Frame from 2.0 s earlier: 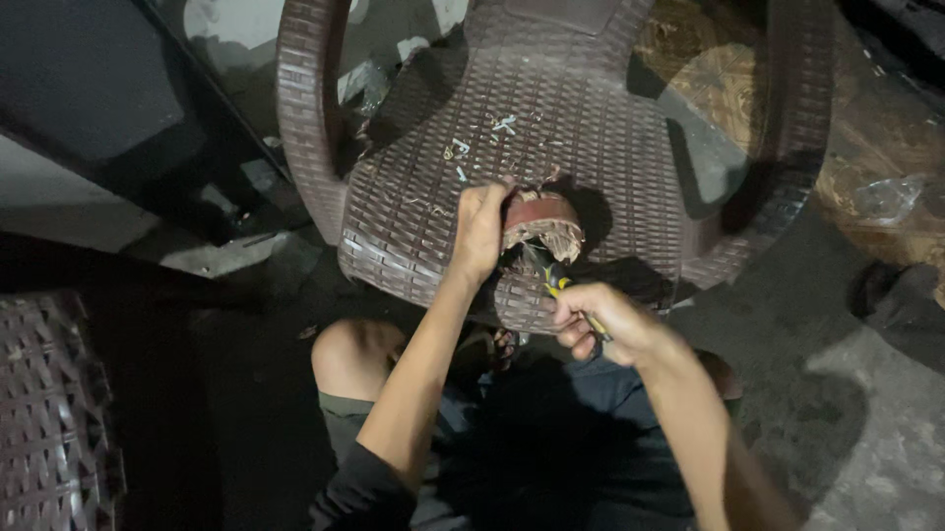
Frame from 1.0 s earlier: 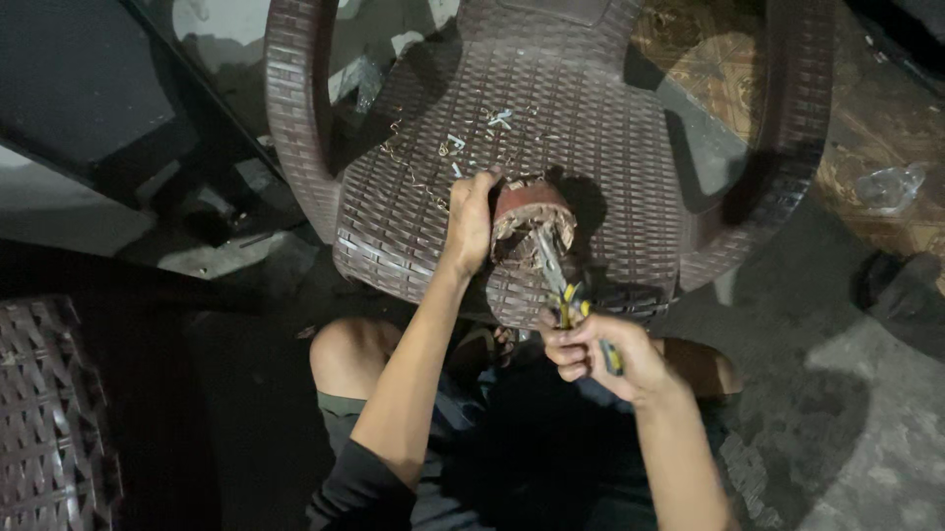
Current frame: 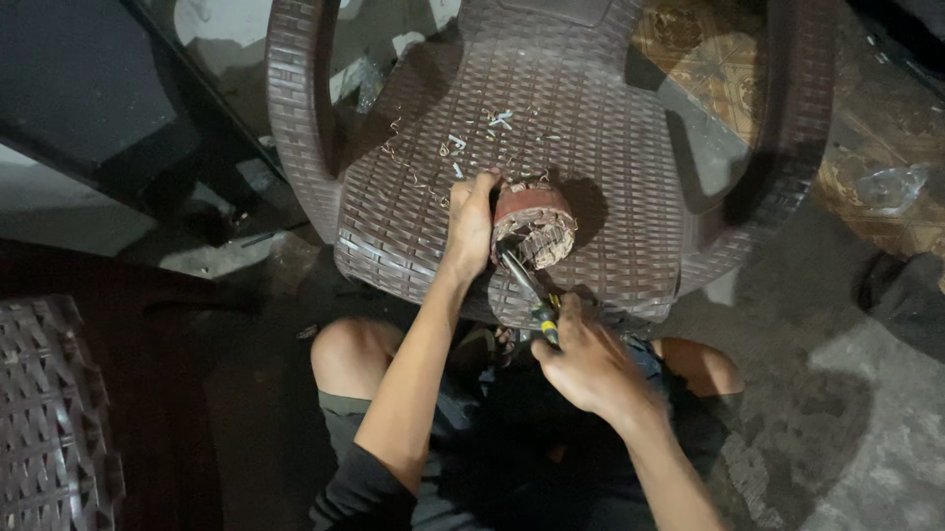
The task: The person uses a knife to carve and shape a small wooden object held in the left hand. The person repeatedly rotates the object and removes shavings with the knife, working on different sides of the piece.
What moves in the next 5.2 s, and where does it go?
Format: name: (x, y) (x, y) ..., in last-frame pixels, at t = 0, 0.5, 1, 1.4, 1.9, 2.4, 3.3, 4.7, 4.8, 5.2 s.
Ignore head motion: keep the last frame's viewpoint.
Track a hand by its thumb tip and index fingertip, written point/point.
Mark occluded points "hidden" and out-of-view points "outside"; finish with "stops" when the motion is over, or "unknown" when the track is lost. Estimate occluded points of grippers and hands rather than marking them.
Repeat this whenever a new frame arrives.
reddish-brown motor stator with copper windings: (533, 223) (554, 221) stops
yellow and black long-nose pliers: (542, 307) (559, 301) (568, 300) (574, 294) (580, 282) (575, 276) (573, 283) (574, 297) (571, 295) (549, 279)
left hand: (490, 172)/(508, 201) (536, 194)/(533, 192) (542, 189)/(537, 199) (547, 193)/(542, 199) (555, 208)/(545, 205) stops
right hand: (540, 342)/(581, 294) (554, 337)/(582, 297) (571, 346)/(610, 302) (583, 335)/(604, 298) (582, 307)/(572, 304) (570, 299)/(575, 306) (578, 321)/(613, 276) (568, 326)/(571, 333) (563, 324)/(579, 332) (538, 297)/(570, 300)

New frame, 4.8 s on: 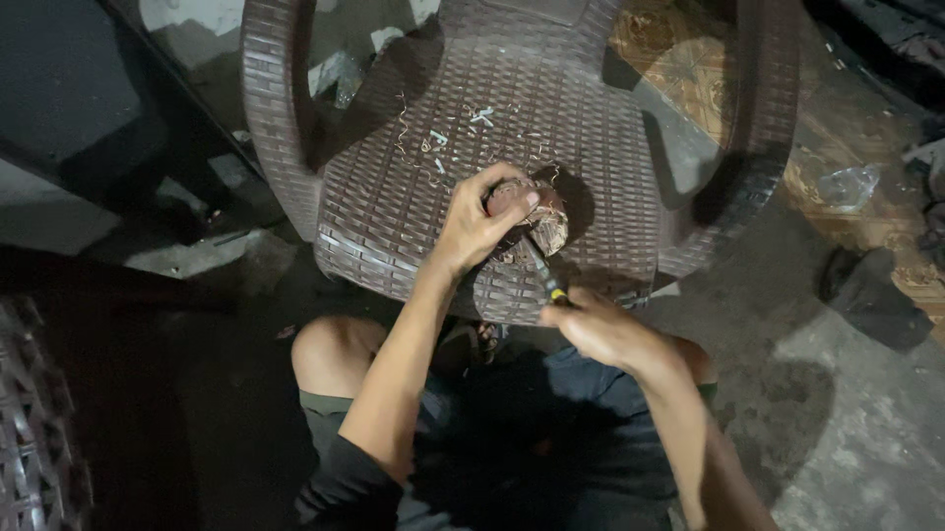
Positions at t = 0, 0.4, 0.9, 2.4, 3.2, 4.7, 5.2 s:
yellow and black long-nose pliers: (552, 286) (531, 270) (548, 266) (545, 282) (548, 305) (534, 293) (539, 291)
left hand: (534, 201)/(525, 189) (534, 201)/(527, 190) (532, 191)/(529, 176) (525, 189)/(519, 171) (518, 182)/(515, 175) (505, 163)/(511, 164) (491, 165)/(504, 167)
right hand: (545, 315)/(561, 323) (521, 289)/(552, 291) (546, 296)/(543, 293) (542, 316)/(554, 309) (543, 341)/(538, 330) (528, 333)/(566, 284) (537, 329)/(563, 290)

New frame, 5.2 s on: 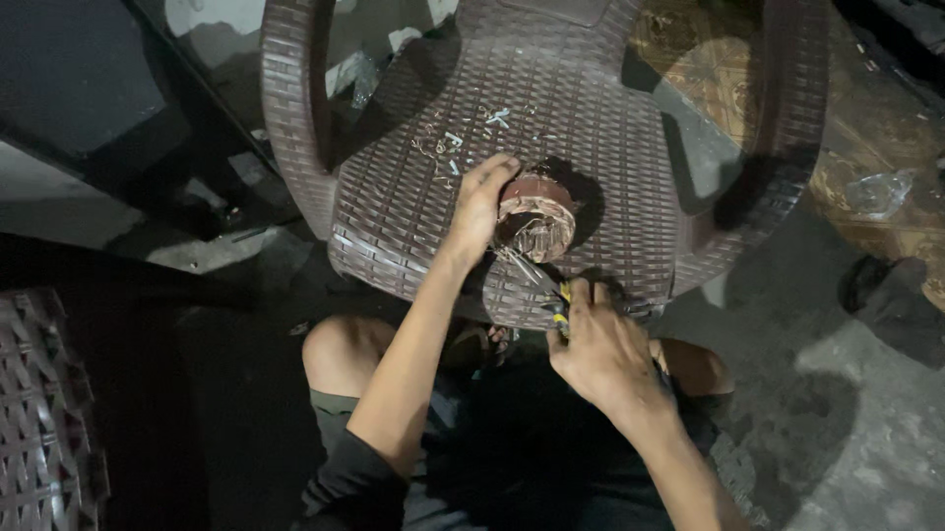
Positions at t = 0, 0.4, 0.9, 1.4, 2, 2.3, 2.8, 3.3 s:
yellow and black long-nose pliers: (554, 294) (557, 285) (557, 268) (563, 279) (557, 270) (555, 260) (563, 274) (540, 265)
left hand: (509, 166)/(521, 169) (521, 173)/(529, 184) stops
right hand: (551, 332)/(578, 293) (551, 321)/(551, 299) (544, 282)/(560, 294) (559, 305)/(597, 259) (548, 297)/(563, 306) (558, 264)/(543, 269) (552, 295)/(553, 304) (530, 286)/(553, 296)

